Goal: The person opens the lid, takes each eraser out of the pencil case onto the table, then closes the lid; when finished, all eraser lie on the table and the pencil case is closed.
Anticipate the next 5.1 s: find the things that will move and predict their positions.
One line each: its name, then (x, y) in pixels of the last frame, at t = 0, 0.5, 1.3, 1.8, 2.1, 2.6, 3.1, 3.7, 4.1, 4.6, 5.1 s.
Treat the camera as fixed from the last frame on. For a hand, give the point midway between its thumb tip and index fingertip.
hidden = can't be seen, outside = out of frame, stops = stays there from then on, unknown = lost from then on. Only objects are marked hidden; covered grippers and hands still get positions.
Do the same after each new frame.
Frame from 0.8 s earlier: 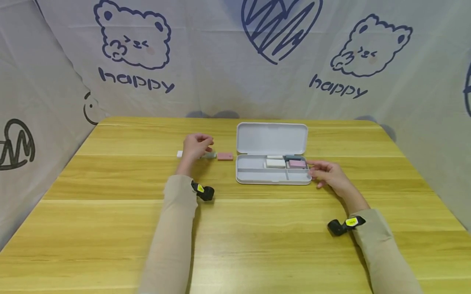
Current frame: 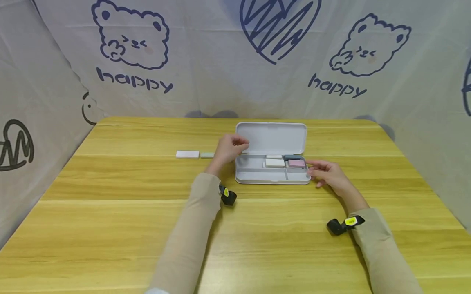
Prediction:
white rectangular eraser: (275, 163) (275, 163) (275, 163) (275, 163) (275, 162) (275, 162) (274, 162) (263, 157) (253, 154) (235, 150) (225, 156)
left hand: (246, 145) (260, 157) (264, 163) (264, 164) (265, 163) (267, 159) (266, 158) (254, 155) (244, 151) (227, 148) (218, 154)

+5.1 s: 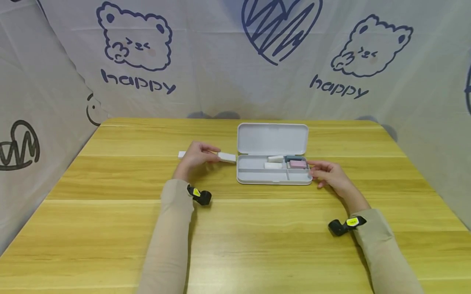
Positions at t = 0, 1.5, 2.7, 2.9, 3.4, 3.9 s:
left hand: (220, 154) (216, 160) (245, 149) (252, 151) (265, 156) (268, 156)

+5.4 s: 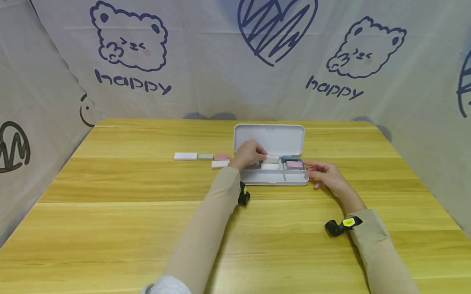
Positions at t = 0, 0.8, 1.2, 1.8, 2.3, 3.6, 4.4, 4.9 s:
short white eraser: (271, 159) (268, 156) (264, 156) (256, 155) (244, 154) (207, 153) (203, 163) (203, 164)
left hand: (264, 156) (261, 151) (257, 149) (250, 148) (238, 148) (203, 147) (199, 157) (199, 159)

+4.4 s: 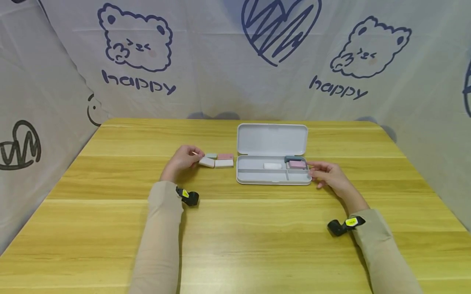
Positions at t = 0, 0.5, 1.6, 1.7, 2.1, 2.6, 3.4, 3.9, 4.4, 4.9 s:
left hand: (203, 156) (203, 158) (196, 154) (197, 152) (204, 147) (221, 143) (251, 151) (260, 159) (264, 164) (264, 165)

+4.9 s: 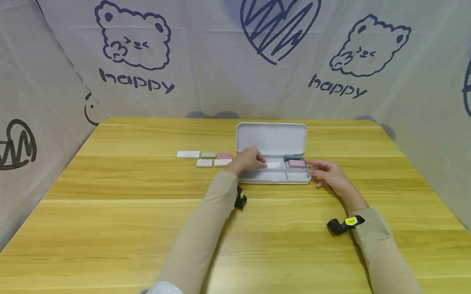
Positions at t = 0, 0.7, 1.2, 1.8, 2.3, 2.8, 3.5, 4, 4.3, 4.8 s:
thick white eraser: (272, 165) (273, 165) (273, 164) (272, 163) (266, 158) (251, 154) (225, 150) (209, 150) (198, 151) (187, 155)
left hand: (263, 164) (263, 164) (265, 162) (265, 157) (259, 153) (245, 148) (218, 145) (201, 145) (192, 147) (180, 152)

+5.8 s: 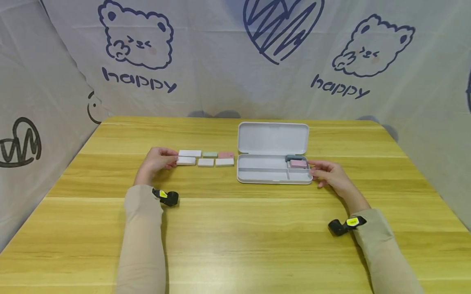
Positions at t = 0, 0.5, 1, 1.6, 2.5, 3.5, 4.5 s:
left hand: (180, 157) (177, 152) (183, 143) (210, 140) (255, 143) (286, 159) (290, 164)

